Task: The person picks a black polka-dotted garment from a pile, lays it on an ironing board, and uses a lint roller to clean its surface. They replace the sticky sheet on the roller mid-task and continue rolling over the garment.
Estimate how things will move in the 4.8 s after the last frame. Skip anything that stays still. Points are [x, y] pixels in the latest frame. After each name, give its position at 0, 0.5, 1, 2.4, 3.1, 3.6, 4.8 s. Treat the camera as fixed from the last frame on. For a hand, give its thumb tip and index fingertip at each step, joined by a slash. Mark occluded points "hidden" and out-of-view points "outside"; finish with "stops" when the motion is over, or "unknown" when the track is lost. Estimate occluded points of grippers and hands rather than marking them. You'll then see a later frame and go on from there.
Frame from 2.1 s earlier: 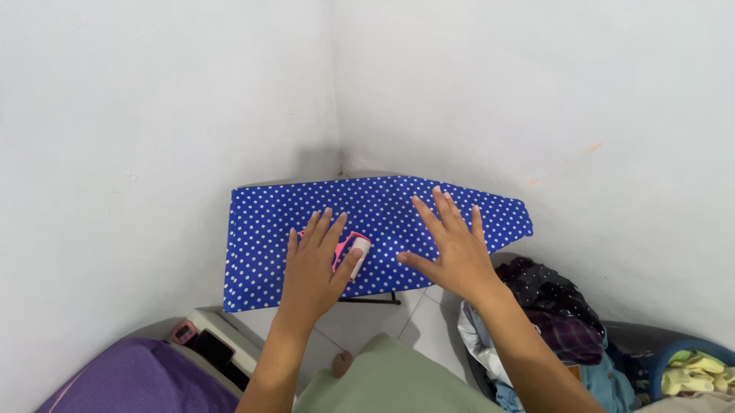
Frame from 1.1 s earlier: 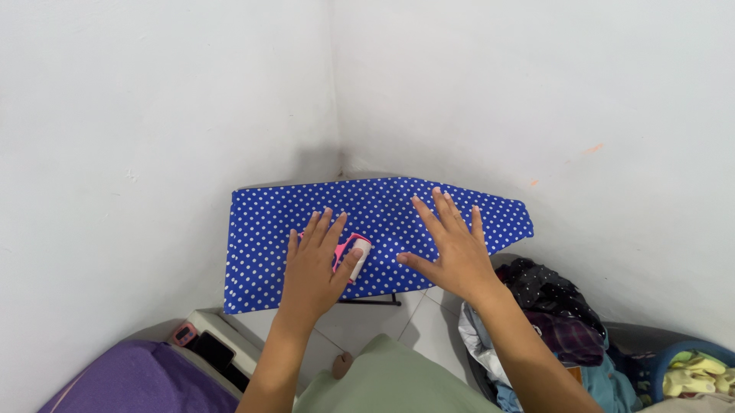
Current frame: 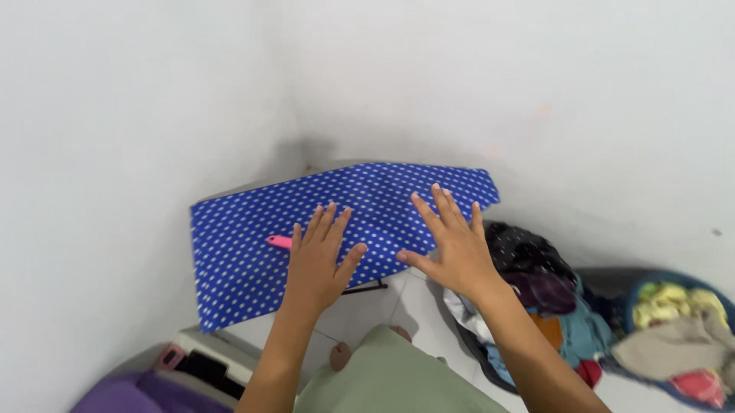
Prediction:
black polka-dotted garment: [523, 247] [523, 247] [523, 247] [547, 231] [529, 205] [438, 227] [515, 255]
left hand: [363, 247]/[346, 211] [471, 246]/[464, 214] [514, 263]/[505, 243] [532, 313]/[516, 269] [518, 210]/[520, 214] [398, 181]/[400, 178] [508, 226]/[521, 214]
right hand: [398, 259]/[415, 198] [498, 267]/[530, 220] [542, 276]/[566, 249] [589, 279]/[586, 284] [570, 193]/[553, 176] [491, 212]/[489, 203] [550, 254]/[551, 241]

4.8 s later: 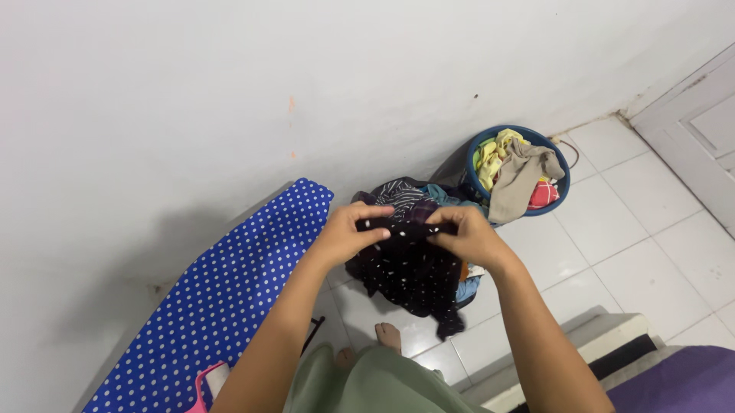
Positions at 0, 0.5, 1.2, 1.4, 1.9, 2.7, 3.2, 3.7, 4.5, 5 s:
black polka-dotted garment: [410, 266] [416, 216] [467, 218] [450, 211] [441, 213] [401, 230] [406, 204] [411, 218] [412, 226] [404, 228]
left hand: [384, 236]/[387, 213] [419, 229]/[418, 223] [467, 247]/[457, 206] [430, 214]/[440, 188] [422, 208]/[424, 200] [408, 208]/[399, 208] [407, 193]/[410, 189] [401, 192]/[411, 193] [412, 211]/[411, 208] [410, 207]/[414, 205]
right hand: [434, 238]/[427, 227] [470, 184]/[464, 202] [462, 175]/[446, 172] [456, 175]/[443, 170] [433, 198]/[430, 188] [432, 198]/[428, 198] [431, 205]/[429, 189] [433, 201]/[443, 178] [449, 180]/[462, 168] [445, 184]/[443, 185]

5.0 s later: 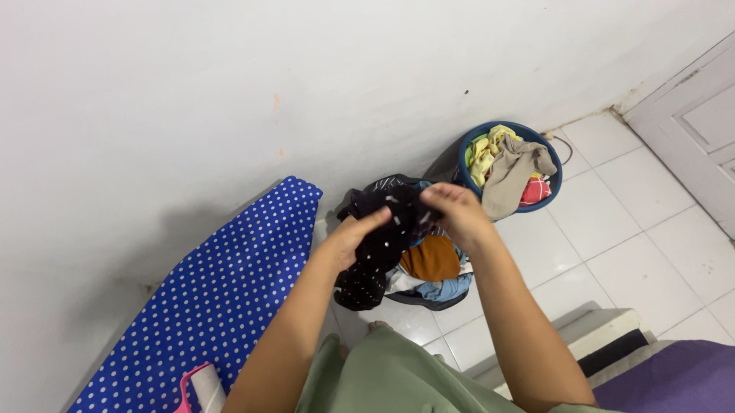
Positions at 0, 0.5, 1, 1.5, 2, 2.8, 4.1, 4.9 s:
black polka-dotted garment: [381, 239] [380, 241] [365, 259] [386, 235] [380, 256] [394, 265] [388, 247] [394, 251]
left hand: [388, 216]/[394, 213] [392, 220]/[394, 214] [400, 223]/[395, 217] [367, 223]/[370, 227] [379, 222]/[386, 223] [384, 236]/[383, 235] [380, 222]/[375, 212] [389, 224]/[399, 216]
right hand: [425, 193]/[424, 193] [422, 194]/[425, 195] [405, 230]/[406, 197] [425, 204]/[433, 172] [411, 223]/[407, 204] [401, 240]/[394, 233] [406, 212]/[401, 203] [416, 219]/[408, 208]

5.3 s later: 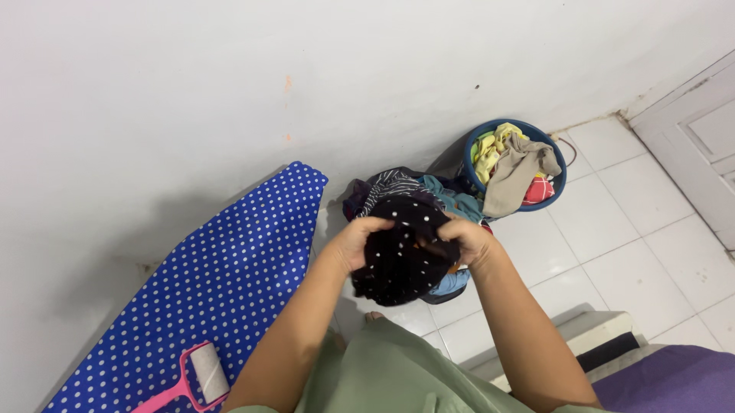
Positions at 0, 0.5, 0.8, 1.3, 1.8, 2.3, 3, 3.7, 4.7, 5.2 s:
black polka-dotted garment: [402, 250] [395, 207] [390, 209] [402, 220] [390, 230] [332, 230] [171, 365] [194, 341] [146, 378] [165, 379]
pink lint roller: [194, 379] [194, 379] [194, 379] [194, 379] [194, 379] [194, 379] [194, 379] [234, 383] [256, 223] [205, 272]
left hand: [393, 219]/[407, 220] [377, 192]/[385, 198] [326, 188]/[336, 190] [372, 219]/[363, 199] [367, 199]/[341, 181] [262, 220]/[236, 206] outside outside/[164, 400] [174, 360]/[161, 347] outside
right hand: [440, 233]/[420, 222] [473, 161]/[477, 159] [528, 144]/[532, 141] [437, 190]/[433, 174] [414, 228]/[413, 190] [409, 210]/[414, 199] [193, 311]/[175, 299] [264, 388]/[260, 382] [294, 219]/[282, 208] [150, 399]/[121, 400]

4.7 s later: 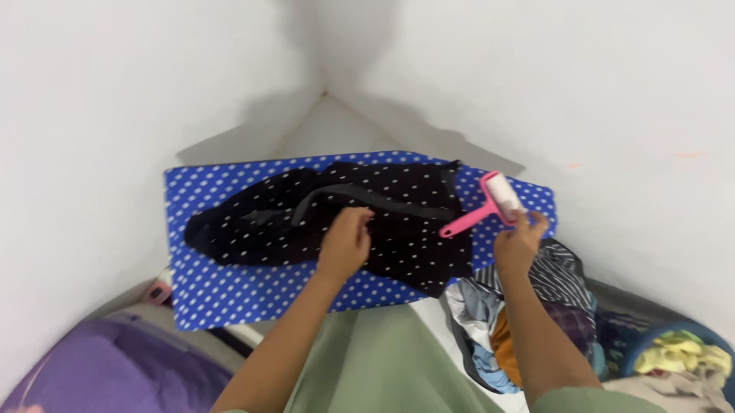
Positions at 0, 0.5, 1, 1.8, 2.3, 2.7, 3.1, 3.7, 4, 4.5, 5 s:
black polka-dotted garment: [339, 220] [331, 227] [347, 231] [349, 238] stops
pink lint roller: [490, 205] [461, 211] stops
left hand: [360, 229]/[365, 214] [270, 249]/[267, 243] [254, 266]/[250, 264] [259, 256]/[262, 258] [266, 244]/[275, 242] [263, 240]/[269, 246] [268, 246]/[269, 250] [267, 247]/[273, 254] [267, 245]/[276, 252] [267, 250]/[276, 256] [266, 255]/[274, 255]
right hand: [507, 229]/[511, 214] [318, 230]/[307, 212] [360, 252]/[367, 246] [278, 219]/[285, 218] [277, 242]/[275, 237] [281, 253]/[279, 246] [279, 251]/[279, 246] [274, 254]/[273, 250] [275, 247]/[268, 244] [268, 253]/[268, 247] [271, 249]/[271, 242]

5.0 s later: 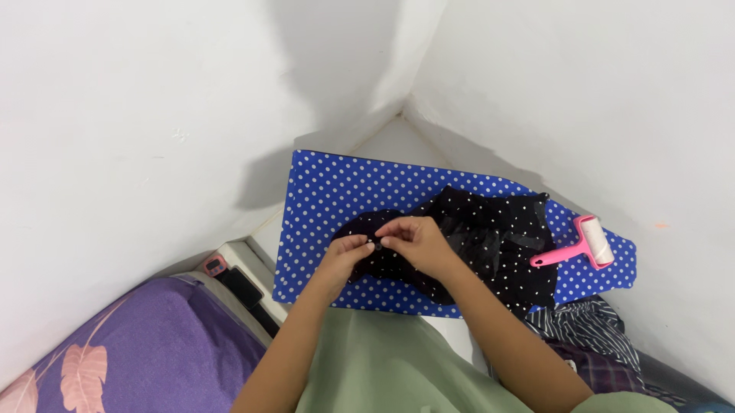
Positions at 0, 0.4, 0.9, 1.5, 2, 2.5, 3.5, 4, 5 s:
left hand: [371, 245]/[376, 246] [343, 234]/[341, 228] [361, 250]/[360, 244] [373, 242]/[371, 242] [385, 249]/[383, 243] [387, 252]/[382, 247] [381, 254]/[386, 240] [352, 253]/[358, 253] [389, 262]/[386, 259]
right hand: [383, 241]/[382, 234] [388, 253]/[387, 249] [368, 276]/[370, 273] [385, 271]/[388, 265] [392, 268]/[395, 262] [393, 262]/[392, 254] [393, 258]/[392, 255] [395, 271]/[398, 266] [401, 270]/[403, 265]

